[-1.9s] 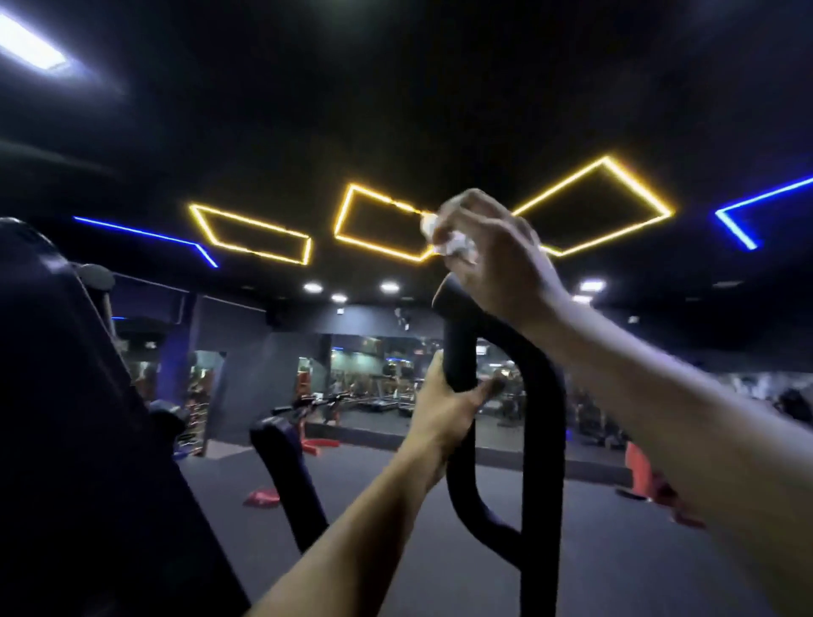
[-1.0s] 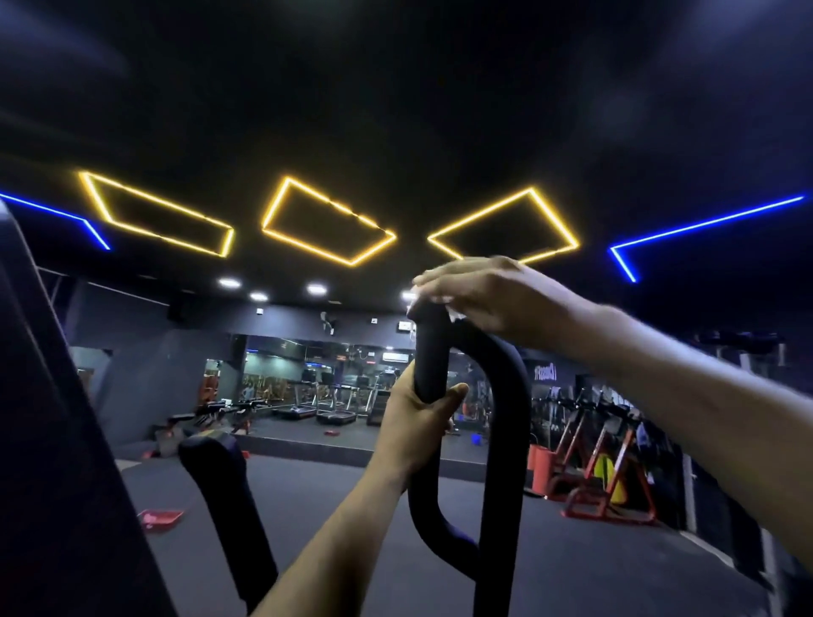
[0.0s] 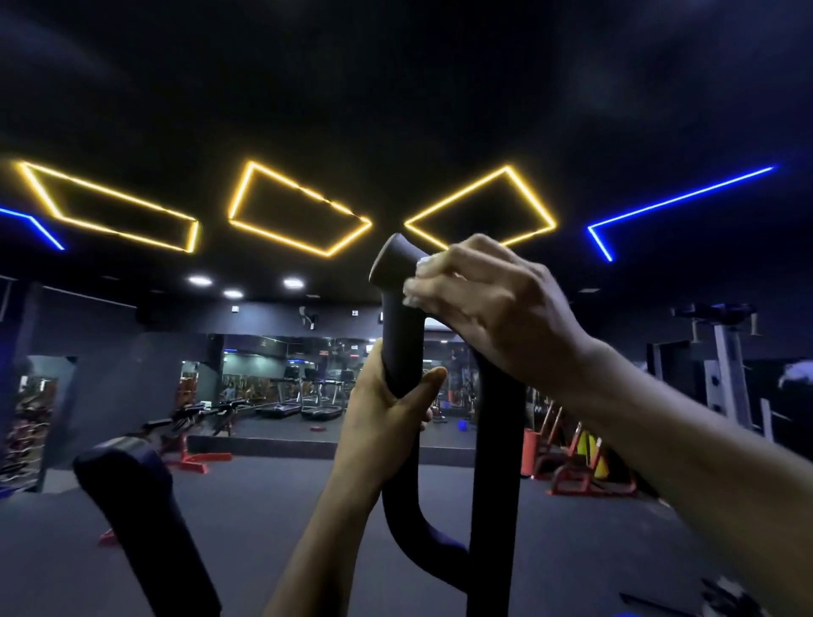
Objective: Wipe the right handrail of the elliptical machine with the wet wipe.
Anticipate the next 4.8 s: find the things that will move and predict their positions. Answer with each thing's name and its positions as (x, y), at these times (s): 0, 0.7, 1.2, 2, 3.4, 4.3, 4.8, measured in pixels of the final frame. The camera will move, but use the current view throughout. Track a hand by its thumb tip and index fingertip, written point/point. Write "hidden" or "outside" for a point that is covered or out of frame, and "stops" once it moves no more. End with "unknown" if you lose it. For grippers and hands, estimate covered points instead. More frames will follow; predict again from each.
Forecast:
crumpled white wet wipe: (417, 282) (439, 276) (457, 286) (475, 320) (519, 388) (520, 458) (514, 481)
left hand: (440, 370)/(419, 355) (438, 375)/(414, 364) (434, 375)/(412, 360) (438, 373)/(411, 356) (422, 391)/(371, 342) (419, 393)/(371, 347) (417, 394)/(371, 349)
right hand: (421, 296)/(412, 281) (444, 310)/(430, 295) (458, 298)/(456, 285) (473, 324)/(472, 316) (523, 391)/(529, 380) (527, 460)/(527, 445) (520, 490)/(518, 474)

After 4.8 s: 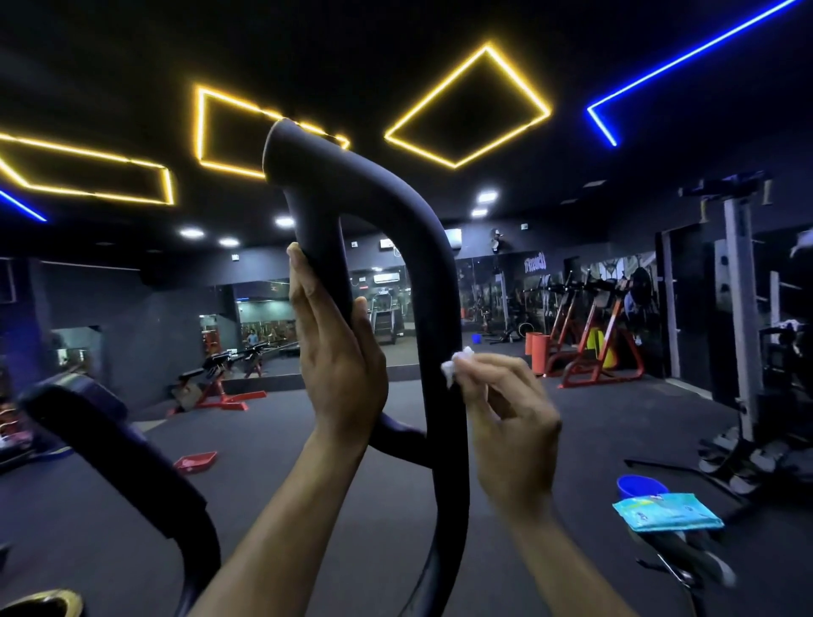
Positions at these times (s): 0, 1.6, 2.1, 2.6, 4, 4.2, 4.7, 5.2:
crumpled white wet wipe: (453, 366) (321, 232) (338, 313) (351, 379) (272, 228) (281, 277) (280, 279) (325, 365)
right hand: (460, 373)/(457, 359) (339, 232)/(333, 214) unknown

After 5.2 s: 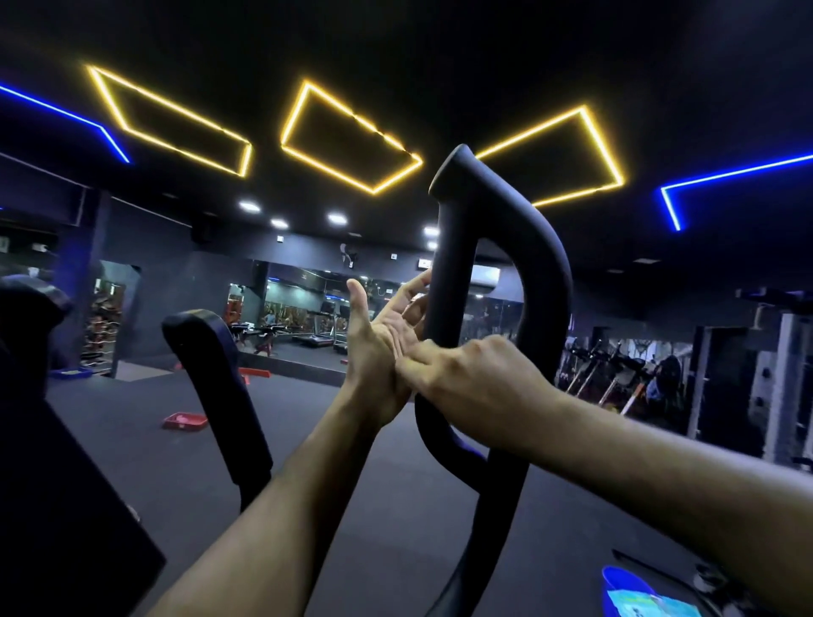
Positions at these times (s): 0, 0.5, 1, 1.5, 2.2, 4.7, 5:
crumpled white wet wipe: (422, 367) (429, 441) (476, 480) (453, 222) (462, 259) (439, 378) (440, 447)
left hand: (351, 281)/(425, 286) (370, 299)/(437, 314) (389, 306)/(452, 323) (387, 287)/(448, 289) (388, 286)/(448, 294) (383, 291)/(433, 297) (376, 298)/(437, 298)
right hand: (434, 374)/(419, 372) (451, 459)/(445, 471) (503, 510)/(497, 519) (468, 227)/(462, 205) (477, 262)/(473, 245) (439, 388)/(432, 371) (451, 457)/(438, 452)

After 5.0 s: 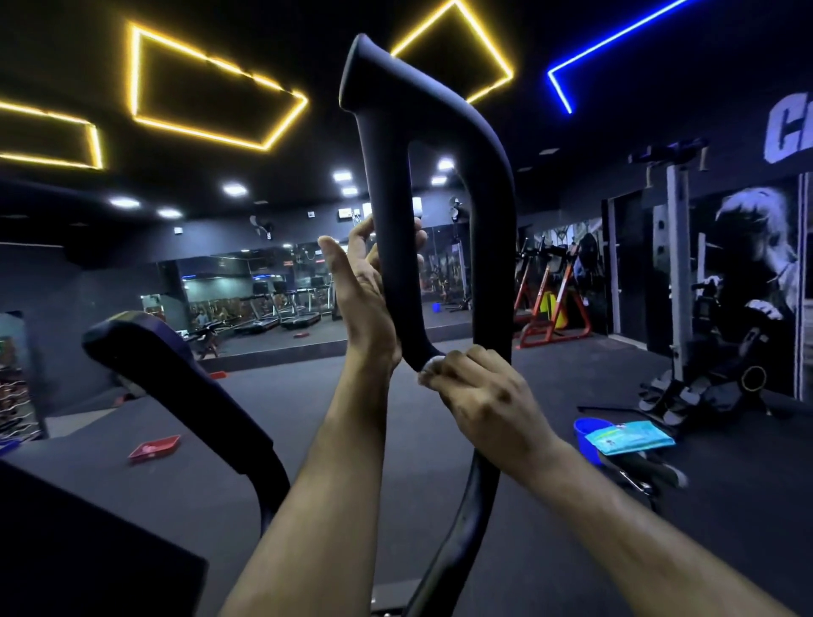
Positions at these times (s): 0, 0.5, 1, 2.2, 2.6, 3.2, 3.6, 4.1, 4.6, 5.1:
crumpled white wet wipe: (431, 366) (469, 387) (509, 387) hidden hidden (490, 414) (507, 399) (471, 425) (515, 443) (484, 462)
left hand: (321, 243)/(383, 227) (335, 244)/(397, 235) (377, 256)/(387, 244) unknown
right hand: (443, 372)/(430, 372) (486, 386)/(474, 384) (518, 389)/(512, 384) unknown

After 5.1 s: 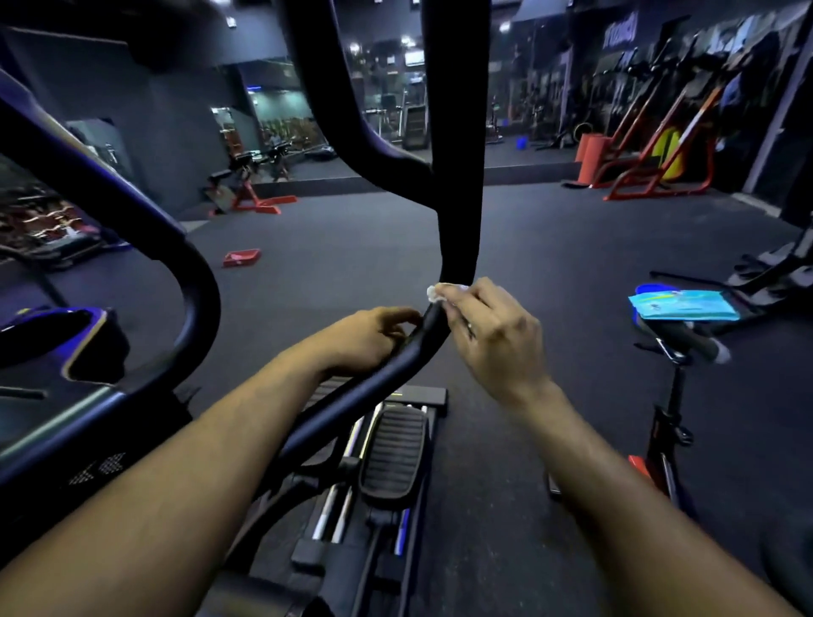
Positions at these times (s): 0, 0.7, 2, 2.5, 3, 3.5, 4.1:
crumpled white wet wipe: (442, 293) (401, 356) (431, 300) (429, 302) (438, 319) (446, 336) (474, 289)
left hand: (386, 341)/(421, 327) (382, 352)/(410, 346) (372, 338)/(414, 332) (377, 346)/(414, 334) stops
right hand: (450, 298)/(441, 283) (392, 349)/(387, 346) (471, 271)/(425, 291) (467, 277)/(423, 292) (470, 217)/(438, 263) (446, 343)/(456, 322) (468, 296)/(454, 287)

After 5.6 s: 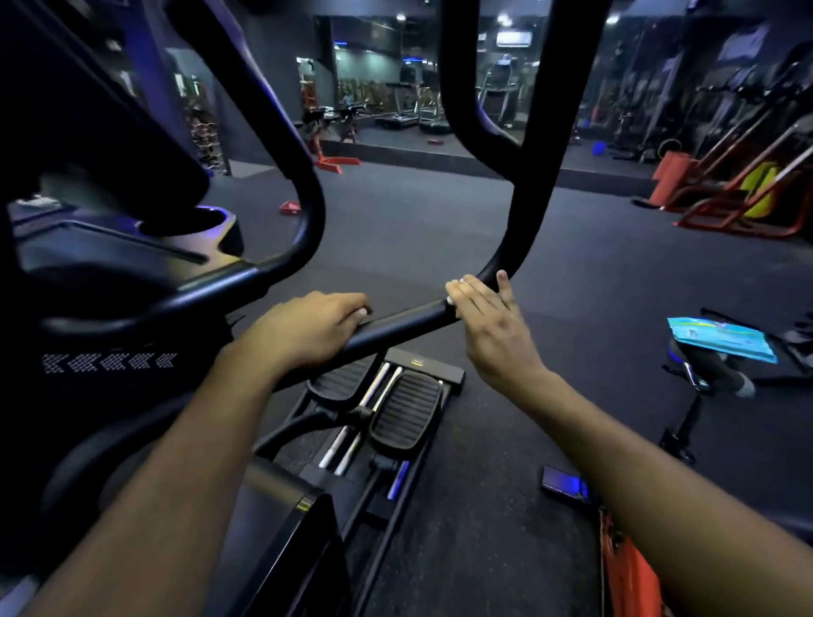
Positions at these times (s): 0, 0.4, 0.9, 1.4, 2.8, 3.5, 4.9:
crumpled white wet wipe: (451, 299) (440, 305) (423, 306) (376, 327) (345, 336) (256, 371) (215, 391)
left hand: (365, 313)/(365, 319) (330, 378)/(290, 361) (318, 379)/(296, 356) (258, 420)/(232, 370) (195, 423)/(167, 395) (177, 441)/(158, 388) outside/(96, 457)
right hand: (478, 318)/(456, 286) (463, 321)/(443, 299) (436, 315)/(419, 305) (403, 342)/(376, 322) (361, 340)/(344, 324) (281, 373)/(254, 354) (242, 398)/(212, 366)

